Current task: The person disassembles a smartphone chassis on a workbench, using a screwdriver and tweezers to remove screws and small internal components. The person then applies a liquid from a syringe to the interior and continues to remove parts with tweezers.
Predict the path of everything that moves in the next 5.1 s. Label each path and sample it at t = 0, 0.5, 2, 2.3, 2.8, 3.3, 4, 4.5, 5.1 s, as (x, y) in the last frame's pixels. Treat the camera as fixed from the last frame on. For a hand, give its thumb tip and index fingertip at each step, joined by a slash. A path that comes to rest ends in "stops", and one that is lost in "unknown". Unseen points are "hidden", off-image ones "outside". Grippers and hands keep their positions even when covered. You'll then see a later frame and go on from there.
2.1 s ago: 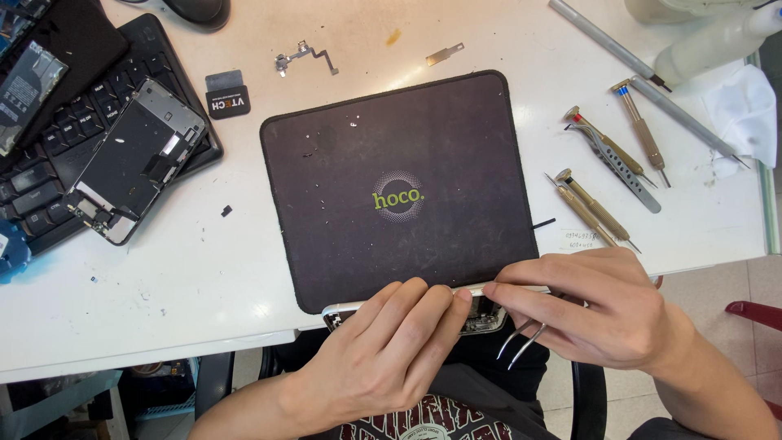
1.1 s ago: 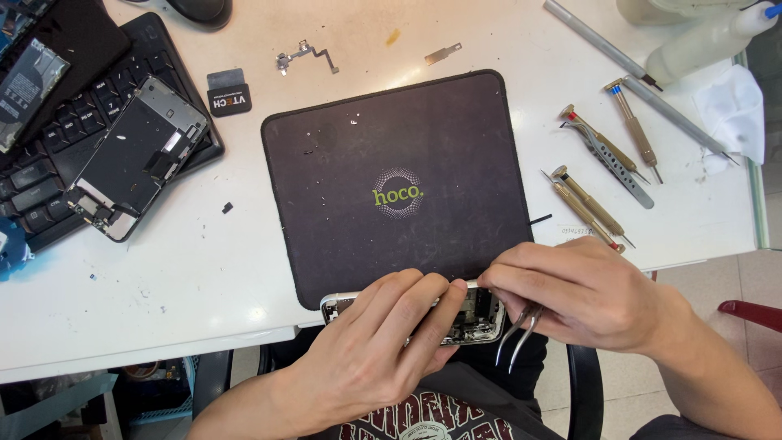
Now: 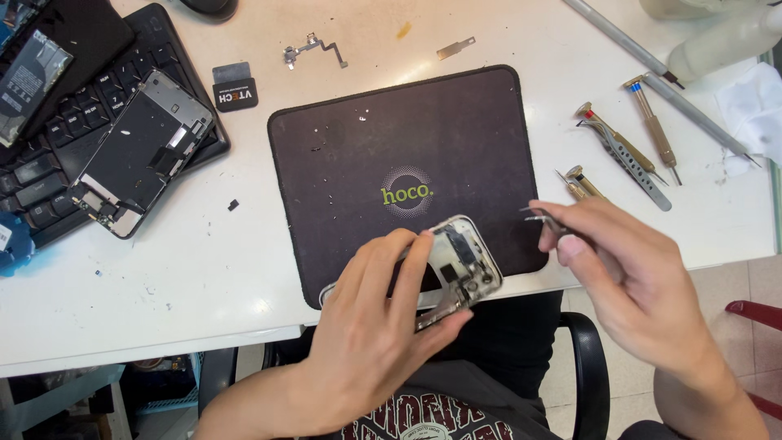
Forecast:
silver smartphone chassis: (418, 279) (462, 300) (470, 294) stops
curved metal tweezers: (560, 227) (540, 268) (518, 280) (522, 285) (522, 283) (517, 285) (519, 284) (521, 282) (512, 284)
left hand: (457, 322)/(420, 237) (513, 305)/(427, 254) (435, 309)/(450, 283) stops
right hand: (560, 248)/(539, 210) (516, 277)/(504, 244) (516, 292)/(506, 257) (516, 302)/(507, 266) (516, 301)/(506, 261) (509, 298)/(500, 260) (513, 295)/(503, 261) (514, 292)/(508, 258) (505, 289)/(503, 259)

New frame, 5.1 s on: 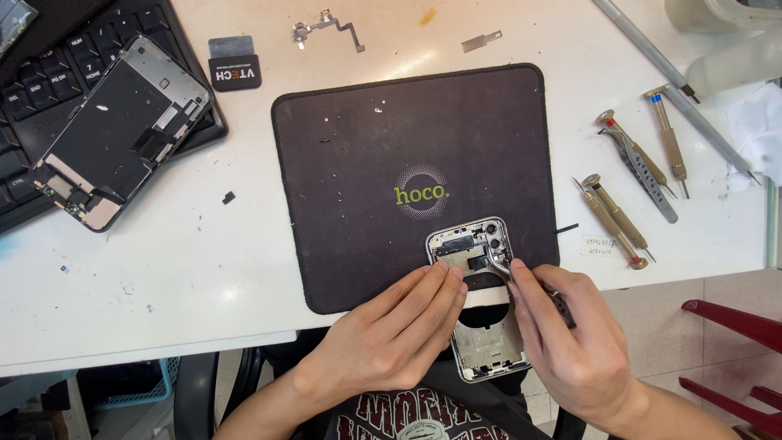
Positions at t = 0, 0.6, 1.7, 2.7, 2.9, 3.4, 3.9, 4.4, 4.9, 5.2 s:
silver smartphone chassis: (481, 299) (481, 300) (484, 302) (480, 302) (481, 300) (479, 302) (479, 301) (478, 298) (511, 318) (478, 220)
curved metal tweezers: (525, 287) (524, 295) (525, 281) (517, 273) (520, 268) (523, 264) (520, 262) (545, 283) (604, 303) (594, 278)
left hand: (444, 315)/(461, 290) (437, 348)/(457, 289) (446, 299)/(472, 254) (446, 294)/(463, 270) (446, 292)/(459, 270) (448, 292)/(461, 271) (470, 304)/(460, 278) (444, 361)/(461, 293) (467, 358)/(478, 318) (463, 274)/(465, 256)
right hand: (515, 291)/(518, 261) (518, 302)/(521, 273) (509, 284)/(515, 255) (501, 270)/(503, 246) (496, 267)/(502, 246) (493, 264)/(499, 244) (489, 265)/(495, 245) (522, 285)/(526, 255) (571, 294)/(565, 268) (570, 280)/(560, 260)

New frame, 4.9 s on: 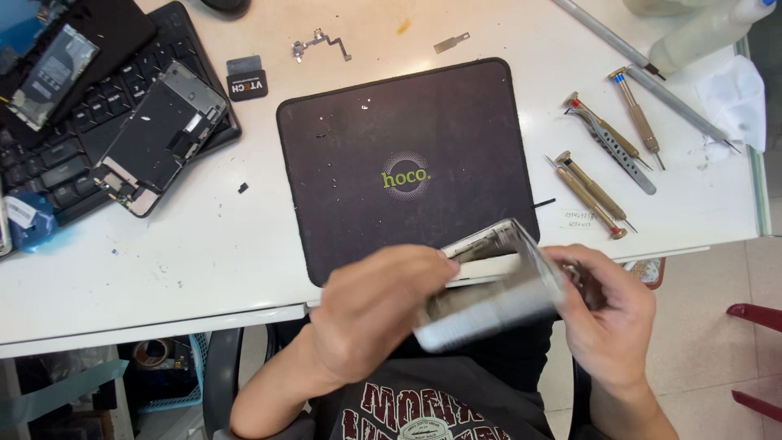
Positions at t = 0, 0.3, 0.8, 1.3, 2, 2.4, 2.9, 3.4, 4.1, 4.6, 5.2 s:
silver smartphone chassis: (483, 288) (430, 187) (426, 193) (429, 218) (420, 224) (421, 244) (418, 251) (423, 285) (429, 323) (502, 357) (450, 295)
curved metal tweezers: (582, 281) (569, 257) (546, 271) (536, 264) (531, 271) (530, 286) (535, 280) (545, 299) (539, 280) (539, 253) (498, 265)
left hand: (431, 310)/(436, 271) (419, 232)/(425, 221) (410, 241)/(421, 237) (422, 268)/(424, 264) (407, 268)/(414, 264) (412, 284)/(420, 268) (410, 296)/(418, 278) (418, 331)/(423, 298) (443, 369)/(428, 312) (470, 353)/(459, 332) (411, 304)/(419, 283)
right hand: (550, 274)/(543, 251) (546, 261)/(537, 243) (502, 269)/(515, 232) (488, 269)/(497, 252) (474, 277)/(489, 241) (480, 278)/(494, 237) (479, 290)/(493, 239) (490, 303)/(500, 251) (484, 297)/(490, 242) (486, 284)/(496, 227) (500, 281)/(484, 243)

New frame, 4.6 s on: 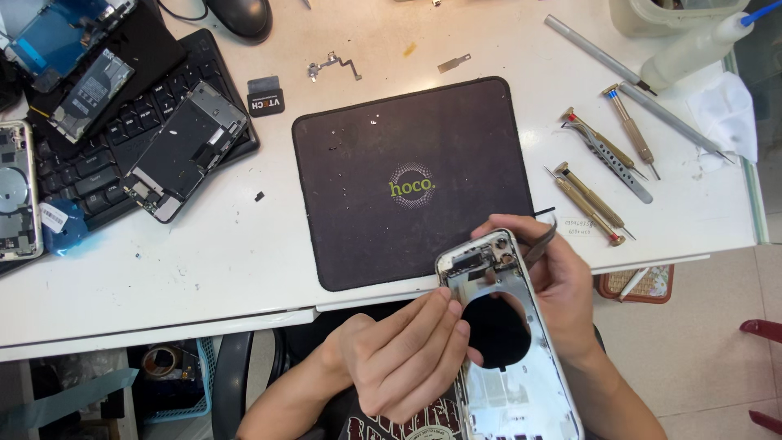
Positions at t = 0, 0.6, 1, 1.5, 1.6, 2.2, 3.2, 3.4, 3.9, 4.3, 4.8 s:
silver smartphone chassis: (503, 342) (454, 288) stops
curved metal tweezers: (538, 248) (499, 260) (484, 259) (480, 258) (483, 260) (483, 283) (480, 271) (476, 263) (475, 256) (480, 260) (480, 270)
left hand: (472, 335)/(461, 315) (418, 297)/(425, 277) (423, 299)/(427, 281) (419, 300)/(427, 283) (419, 300)/(427, 283) (416, 303)/(426, 282) stops
right hand: (488, 278)/(497, 224) (502, 276)/(486, 239) (490, 276)/(475, 243) (488, 277)/(473, 240) (494, 279)/(478, 243) (485, 299)/(475, 266) (481, 278)/(479, 255) (478, 273)/(474, 247) (476, 269)/(472, 241) (481, 268)/(476, 241) (480, 287)/(475, 255)

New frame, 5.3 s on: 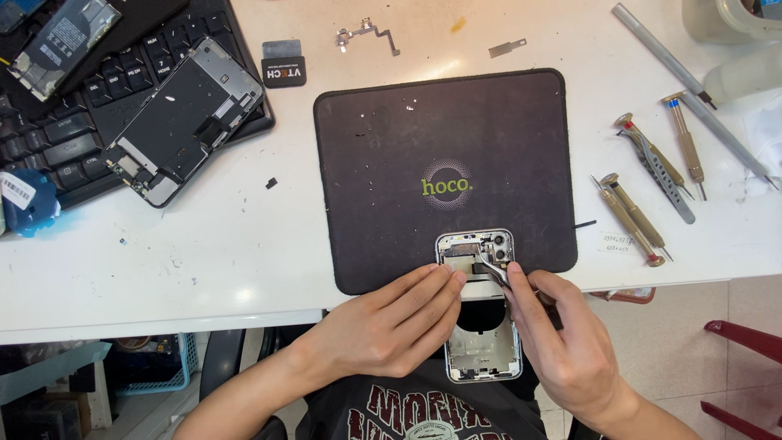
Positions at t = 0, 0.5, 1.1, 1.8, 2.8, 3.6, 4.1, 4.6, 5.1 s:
silver smartphone chassis: (479, 306) (486, 306) (496, 307) (493, 305) (485, 303) (476, 306) (483, 297) (474, 304) (469, 300)
curved metal tweezers: (511, 288) (510, 281) (519, 279) (516, 277) (516, 244) (512, 262) (538, 274) (514, 289) (504, 284)
left hand: (442, 317)/(457, 296) (468, 270)/(471, 233) (456, 273)/(472, 241) (461, 261)/(472, 246) (463, 289)/(460, 237) (457, 300)/(452, 240) (459, 297)/(452, 239) (457, 296)/(453, 247) (449, 298)/(449, 248)
right hand: (511, 301)/(511, 266) (512, 294)/(517, 263) (518, 292)/(526, 264) (517, 291)/(528, 264) (482, 246)/(483, 240) (481, 251)/(490, 233) (528, 280)/(534, 241) (497, 301)/(491, 273) (493, 293)/(484, 267)

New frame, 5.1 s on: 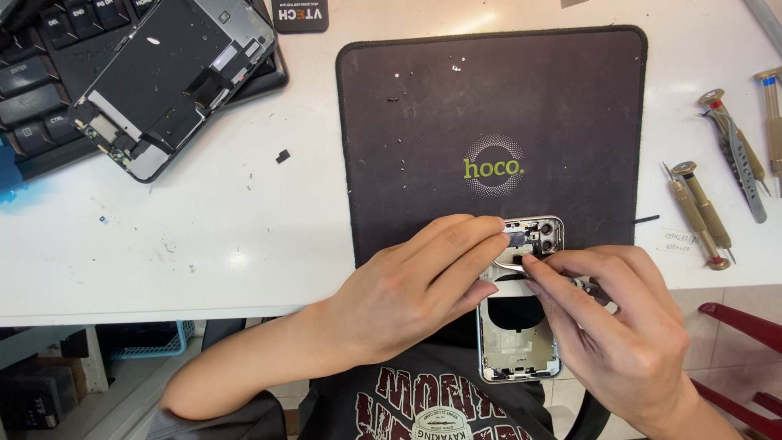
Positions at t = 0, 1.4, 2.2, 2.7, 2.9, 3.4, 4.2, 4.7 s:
silver smartphone chassis: (520, 299) (519, 296) (520, 299) (519, 299) (519, 300) (521, 299) (550, 352) (542, 296)
curved metal tweezers: (556, 277) (557, 260) (556, 262) (556, 262) (556, 262) (554, 271) (775, 254) (746, 179)
left hand: (493, 294)/(500, 236) (494, 294)/(497, 237) (491, 294)/(497, 240) (492, 294)/(497, 239) (491, 294)/(497, 240) (492, 291)/(497, 237) (514, 330)/(522, 285) (501, 270)/(538, 205)
right hand: (539, 286)/(534, 258) (553, 281)/(530, 251) (549, 277)/(525, 248) (556, 286)/(527, 254) (554, 285)/(527, 254) (554, 291)/(529, 258) (767, 241)/outside outside

